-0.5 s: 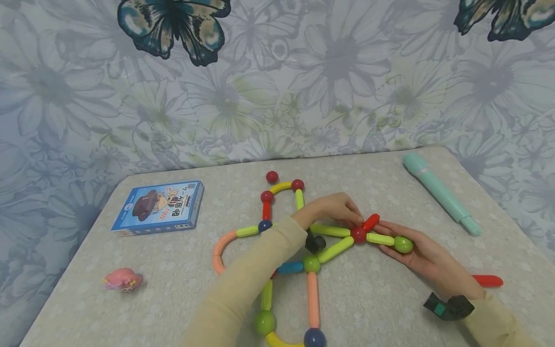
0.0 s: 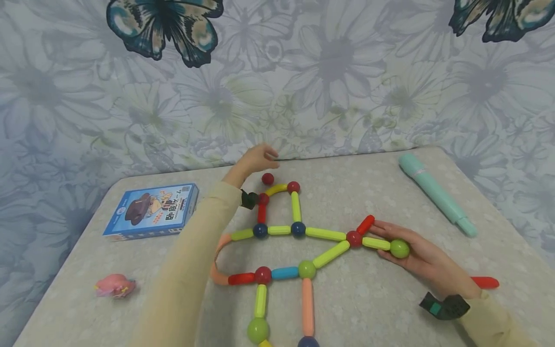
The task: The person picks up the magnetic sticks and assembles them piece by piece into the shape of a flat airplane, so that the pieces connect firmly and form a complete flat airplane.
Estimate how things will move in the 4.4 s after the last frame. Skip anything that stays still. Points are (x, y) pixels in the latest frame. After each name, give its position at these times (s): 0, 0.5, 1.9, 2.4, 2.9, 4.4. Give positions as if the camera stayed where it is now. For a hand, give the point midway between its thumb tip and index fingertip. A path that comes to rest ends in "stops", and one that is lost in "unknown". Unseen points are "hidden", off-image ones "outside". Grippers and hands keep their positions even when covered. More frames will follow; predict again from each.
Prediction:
red magnetic ball: (268, 179) (279, 159) (378, 208) (378, 216) stops
short red magnetic stick: (483, 282) (483, 282) (483, 282) (483, 282) (482, 285) (390, 236)
left hand: (274, 163) (281, 165) (371, 206) (354, 230) (355, 232) (359, 229)
right hand: (374, 225) (373, 223) (374, 225) (374, 231) (464, 291) (379, 233)

